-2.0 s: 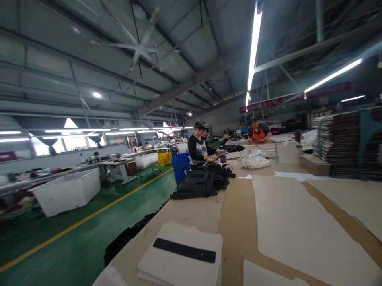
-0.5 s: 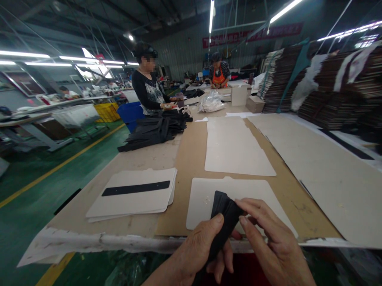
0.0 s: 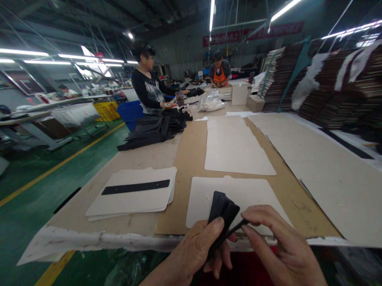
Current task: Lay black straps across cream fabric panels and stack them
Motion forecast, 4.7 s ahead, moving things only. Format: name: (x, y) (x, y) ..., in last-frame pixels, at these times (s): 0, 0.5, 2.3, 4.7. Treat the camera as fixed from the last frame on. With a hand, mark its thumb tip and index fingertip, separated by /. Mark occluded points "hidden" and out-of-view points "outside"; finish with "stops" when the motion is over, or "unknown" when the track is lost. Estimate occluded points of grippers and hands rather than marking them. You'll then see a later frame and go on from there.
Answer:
bundle of black straps: (218, 226) (185, 227) (186, 192) (196, 206)
black strap: (234, 230) (241, 226) (233, 190) (233, 195)
left hand: (221, 219)/(237, 244) (200, 242)/(198, 242) (199, 196)/(192, 196) (193, 206)/(200, 201)
right hand: (247, 230)/(241, 222) (281, 226)/(283, 236) (270, 199)/(269, 195) (269, 205)/(270, 201)

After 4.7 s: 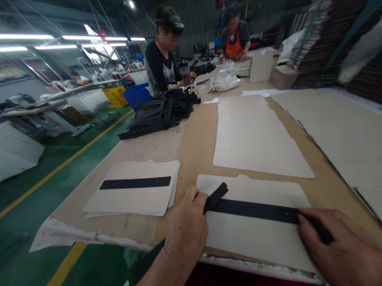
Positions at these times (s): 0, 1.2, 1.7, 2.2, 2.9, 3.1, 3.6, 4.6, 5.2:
bundle of black straps: (200, 211) (173, 247) (125, 242) (41, 234) (66, 209) (69, 206) (175, 189) (194, 257) (211, 254)
cream fabric panel: (254, 220) (253, 237) (214, 225) (150, 205) (136, 193) (129, 191) stops
black strap: (252, 210) (247, 226) (216, 206) (171, 175) (139, 186) (132, 186) stops
cream fabric panel: (260, 153) (260, 153) (260, 153) (260, 153) (260, 153) (260, 153) (251, 151) (252, 225) (252, 225)
left hand: (197, 210)/(206, 204) (194, 245)/(213, 221) unknown
right hand: (300, 219)/(300, 212) (304, 267)/(285, 239) unknown

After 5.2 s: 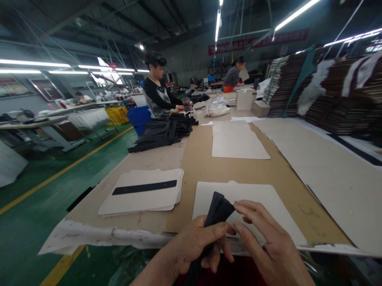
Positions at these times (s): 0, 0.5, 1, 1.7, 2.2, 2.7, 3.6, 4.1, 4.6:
bundle of black straps: (213, 222) (201, 234) (197, 209) (198, 205) (198, 203) (198, 203) (198, 204) (199, 202) (200, 202)
black strap: hidden (246, 230) (241, 202) (241, 197) (242, 196) (241, 197) (237, 200) (236, 196) (236, 197)
left hand: (229, 223)/(236, 235) (217, 252)/(214, 257) (203, 210)/(202, 211) (203, 206)/(201, 202) (202, 204)/(201, 202) (202, 205)/(201, 201) (198, 206)/(199, 204) stops
right hand: (241, 225)/(233, 211) (276, 225)/(271, 214) (279, 209)/(280, 213) (277, 204)/(275, 206) (276, 204)/(273, 205) (275, 205)/(272, 203) (277, 214)/(275, 211) unknown

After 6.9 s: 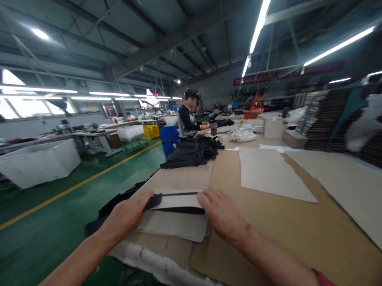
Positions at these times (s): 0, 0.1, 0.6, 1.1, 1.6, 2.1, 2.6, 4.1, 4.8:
bundle of black straps: (134, 211) (139, 218) (210, 181) (244, 195) outside (261, 274) (267, 275) (232, 233) (231, 232)
cream fabric panel: (176, 199) (174, 211) (177, 208) stops
black strap: (177, 194) (174, 207) (180, 205) stops
cream fabric panel: (275, 183) (275, 183) (269, 178) (276, 187) (297, 263) (297, 259) stops
left hand: (142, 208)/(155, 198) (140, 223)/(149, 210) (220, 183)/(218, 189) (255, 202)/(254, 199) outside/(245, 269) outside (295, 284)/outside (244, 241)/(237, 237) (244, 237)/(237, 235)
right hand: (207, 205)/(199, 198) (194, 227)/(193, 215) (289, 188)/(286, 184) (300, 198)/(304, 203) outside (292, 280)/(275, 248) outside/(284, 256) (348, 261)/(348, 268) (346, 261)/(344, 263)

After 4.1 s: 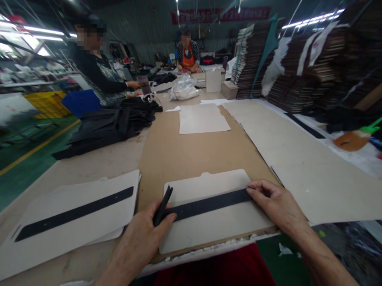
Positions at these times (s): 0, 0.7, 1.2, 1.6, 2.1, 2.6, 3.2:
bundle of black straps: (161, 210) (160, 209) (161, 208) (163, 223) (168, 209) (169, 206) (149, 237)
black strap: (209, 203) (208, 203) (209, 203) (214, 203) (215, 202) stops
left hand: (172, 212)/(170, 208) (172, 208)/(169, 206) (172, 209)/(169, 206) (172, 219)/(172, 220) (171, 212)/(171, 212) (172, 211)/(172, 210) (169, 220)/(180, 209)

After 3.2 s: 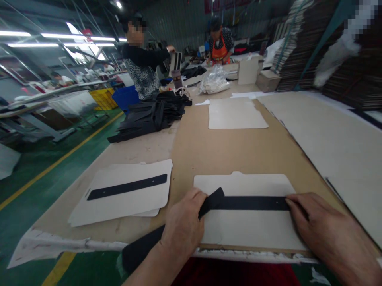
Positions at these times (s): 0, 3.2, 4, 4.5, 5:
bundle of black straps: (179, 222) hidden hidden (192, 240) (210, 244)
cream fabric panel: (237, 118) (233, 118) (239, 147) (252, 216) (268, 224)
right hand: (291, 204)/(287, 200) (252, 133)/(255, 131) (263, 150)/(264, 147) (301, 236)/(297, 206) (240, 245)/(225, 211)

